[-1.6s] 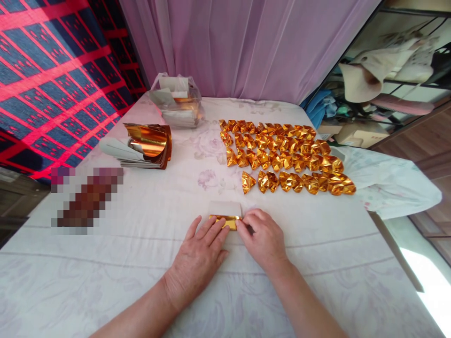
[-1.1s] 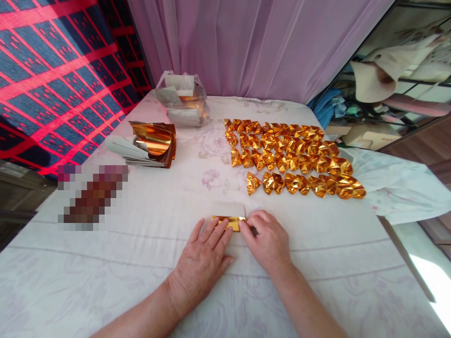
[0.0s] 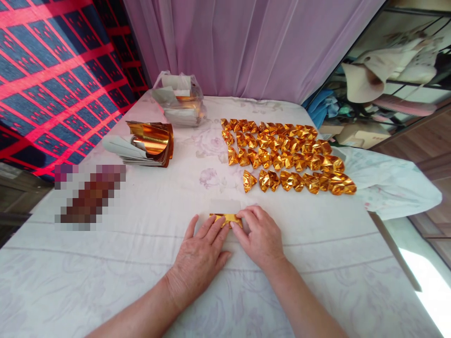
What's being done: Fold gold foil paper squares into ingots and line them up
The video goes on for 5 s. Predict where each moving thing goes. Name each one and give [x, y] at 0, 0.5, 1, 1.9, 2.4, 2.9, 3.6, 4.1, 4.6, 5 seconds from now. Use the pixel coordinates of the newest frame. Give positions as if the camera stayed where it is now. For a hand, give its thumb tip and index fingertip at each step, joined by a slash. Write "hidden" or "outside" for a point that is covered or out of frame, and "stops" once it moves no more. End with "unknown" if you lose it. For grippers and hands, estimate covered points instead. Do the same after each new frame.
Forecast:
left hand: [232, 249]/[230, 226] [231, 249]/[229, 227] [229, 249]/[230, 228] [208, 251]/[213, 228] [203, 240]/[206, 230] [223, 248]/[224, 224] [223, 249]/[225, 225] [224, 249]/[225, 226] [217, 240]/[225, 225] [211, 235]/[223, 227]
right hand: [236, 219]/[237, 219] [239, 223]/[237, 218] [241, 224]/[236, 217] [242, 223]/[235, 215] [242, 222]/[235, 215] [242, 222]/[236, 215] [228, 240]/[226, 216] [244, 241]/[240, 217] [226, 244]/[225, 218] [230, 236]/[228, 215]

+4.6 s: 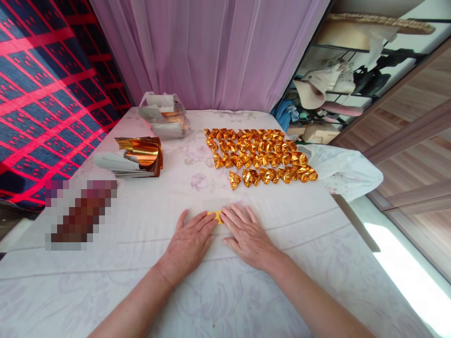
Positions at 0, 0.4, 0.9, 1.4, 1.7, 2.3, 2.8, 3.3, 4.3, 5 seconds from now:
left hand: [213, 235]/[219, 222] [207, 233]/[217, 223] [203, 227]/[213, 216] [211, 228]/[214, 225] [212, 226]/[212, 227] [211, 227]/[211, 227] [212, 241]/[217, 227] stops
right hand: [222, 238]/[218, 215] [225, 231]/[221, 213] [219, 224]/[216, 222] [223, 225]/[217, 225] [222, 227]/[218, 226] [222, 221]/[225, 226] stops

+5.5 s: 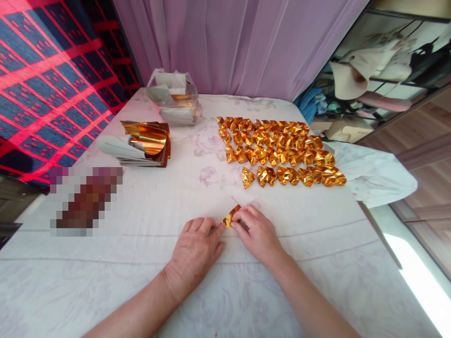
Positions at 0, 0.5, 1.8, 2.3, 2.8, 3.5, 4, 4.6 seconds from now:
gold foil paper square: [230, 214] [229, 214] [229, 216] [229, 216] [231, 215] [231, 213] [229, 215] [220, 224]
left hand: [221, 241]/[225, 227] [218, 238]/[223, 226] [215, 240]/[217, 230] [215, 240]/[216, 230] [220, 236]/[223, 225] [218, 225]/[221, 225] [214, 218]/[216, 219] [215, 223]/[215, 221]
right hand: [234, 221]/[233, 223] [231, 221]/[231, 221] [232, 218]/[232, 217] [235, 222]/[235, 220] [237, 222]/[235, 223] [247, 219]/[234, 215] [240, 219]/[231, 213] [227, 238]/[222, 235]

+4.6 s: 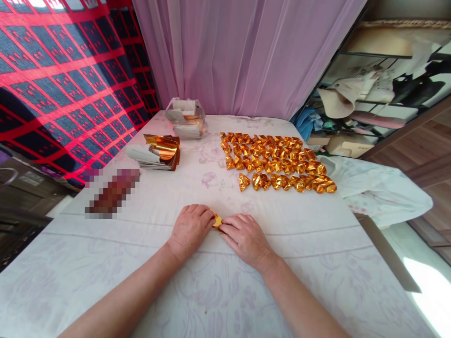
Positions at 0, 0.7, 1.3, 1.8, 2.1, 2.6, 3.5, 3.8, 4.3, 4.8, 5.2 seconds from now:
right hand: [222, 233]/[218, 230] [229, 227]/[227, 228] [229, 221]/[231, 227] [228, 221]/[232, 227] [229, 220]/[232, 227] [229, 221]/[232, 227] [231, 224]/[231, 225] stops

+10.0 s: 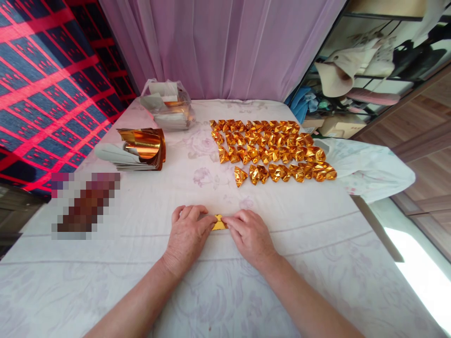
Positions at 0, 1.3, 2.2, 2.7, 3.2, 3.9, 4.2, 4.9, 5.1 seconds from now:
left hand: [212, 221]/[216, 221] [210, 222]/[217, 218] [209, 220]/[216, 215] [209, 222]/[216, 215] [209, 222]/[216, 214] [209, 230]/[219, 219] [226, 249]/[226, 221] [209, 242]/[213, 224] [210, 231]/[213, 223]
right hand: [229, 222]/[221, 220] [225, 228]/[221, 216] [235, 235]/[227, 221] [233, 240]/[223, 227] [231, 238]/[225, 217] [234, 238]/[228, 221] stops

